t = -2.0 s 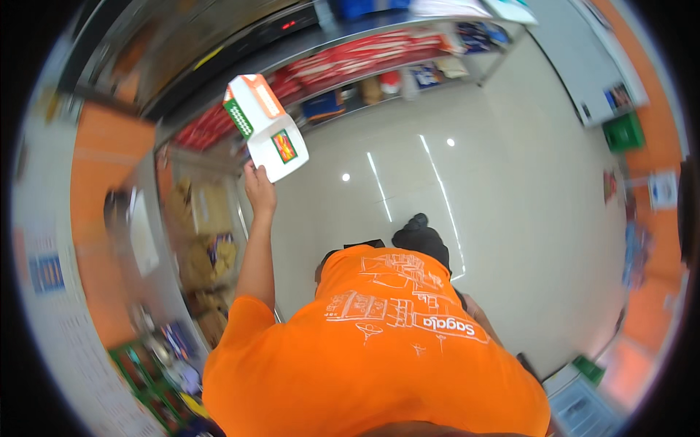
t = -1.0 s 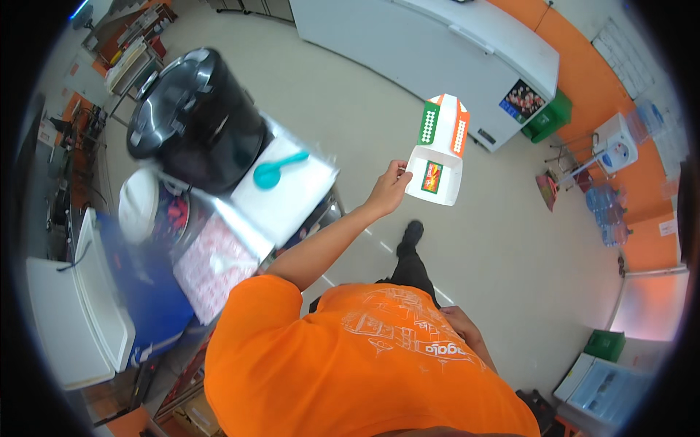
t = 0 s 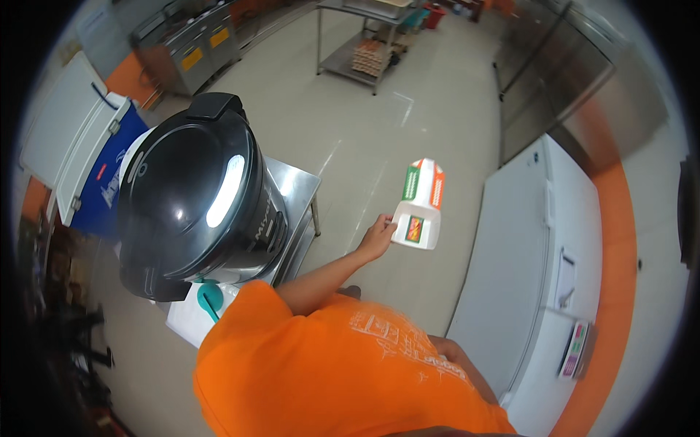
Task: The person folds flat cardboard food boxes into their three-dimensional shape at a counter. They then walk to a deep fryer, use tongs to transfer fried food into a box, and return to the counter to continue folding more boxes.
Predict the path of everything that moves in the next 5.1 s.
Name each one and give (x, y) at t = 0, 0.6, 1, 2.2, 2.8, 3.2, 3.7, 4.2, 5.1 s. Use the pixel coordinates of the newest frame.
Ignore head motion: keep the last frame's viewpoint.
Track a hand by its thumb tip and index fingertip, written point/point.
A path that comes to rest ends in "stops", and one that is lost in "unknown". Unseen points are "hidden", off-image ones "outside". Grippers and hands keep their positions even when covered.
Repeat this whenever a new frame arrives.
white, green and orange cardboard food box: (420, 204) (367, 75) (311, 72) (211, 43) (209, 20) stops
left hand: (394, 225)/(391, 221) (363, 95)/(359, 97) (310, 86)/(307, 89) (216, 48)/(214, 52) (209, 25)/(206, 27) (196, 23)/(194, 27) (187, 31)/(187, 32) stops
right hand: (413, 359)/(411, 351) (444, 160)/(440, 167) (392, 106)/(387, 109) (266, 33)/(269, 38) (229, 14)/(228, 21) (216, 15)/(215, 18) (216, 9)/(216, 13) stops

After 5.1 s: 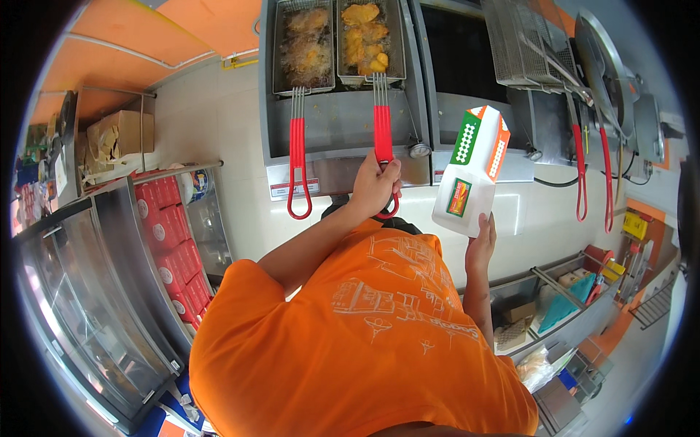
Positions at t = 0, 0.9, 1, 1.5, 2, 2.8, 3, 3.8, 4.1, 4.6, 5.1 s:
white, green and orange cardboard food box: (471, 172) (464, 169) (465, 168) (463, 163) (472, 160) (471, 174) (453, 168) (424, 178) (447, 190) (552, 217) (572, 169)
red-handled fryer basket with food: (370, 49) (369, 49) (369, 49) (369, 44) (368, 46) (374, 56) (387, 55) (387, 55) (387, 55) (387, 55) (394, 65)
left hand: (399, 163)/(395, 162) (400, 165)/(395, 166) (400, 167)/(395, 167) (401, 170)/(395, 170) (399, 156)/(394, 157) (374, 162)/(370, 155) (364, 149)/(357, 150) (389, 138)/(394, 133) (403, 146)/(412, 151) (374, 175)/(359, 172) (387, 177)/(378, 173)
right hand: (486, 214)/(481, 204) (484, 214)/(480, 201) (484, 213)/(480, 201) (483, 213)/(480, 202) (489, 211)/(483, 200) (475, 196)/(462, 183) (462, 192)/(453, 177) (459, 197)/(449, 185) (472, 198)/(465, 186) (533, 226)/(525, 222) (563, 172)/(559, 168)

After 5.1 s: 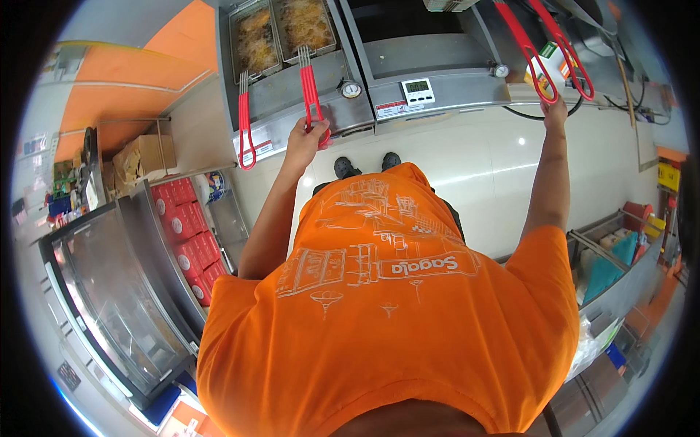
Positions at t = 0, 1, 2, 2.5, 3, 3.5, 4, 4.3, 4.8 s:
white, green and orange cardboard food box: (547, 72) (529, 46) stops
left hand: (325, 123)/(321, 124) (256, 126)/(265, 130) (264, 119)/(262, 119) (240, 98)/(239, 103) (245, 108)/(247, 110) (251, 111)/(253, 111) (249, 114)/(251, 115) (255, 117)/(255, 119) (268, 120)/(267, 123)
right hand: (556, 92)/(551, 91) (539, 101)/(534, 109) (436, 174)/(436, 181) (441, 210)/(442, 213) (428, 179)/(431, 185) outside outside outside outside

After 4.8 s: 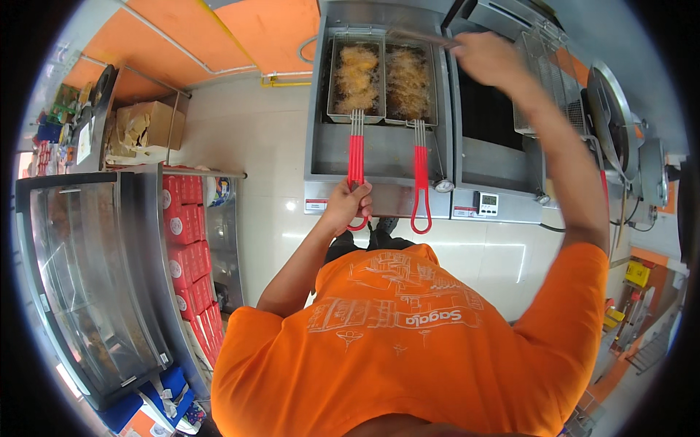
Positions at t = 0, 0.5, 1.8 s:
metal tongs: (422, 37) (402, 64) (399, 75)
right hand: (460, 52)/(464, 47) (425, 82)/(434, 83) (416, 91)/(423, 90)

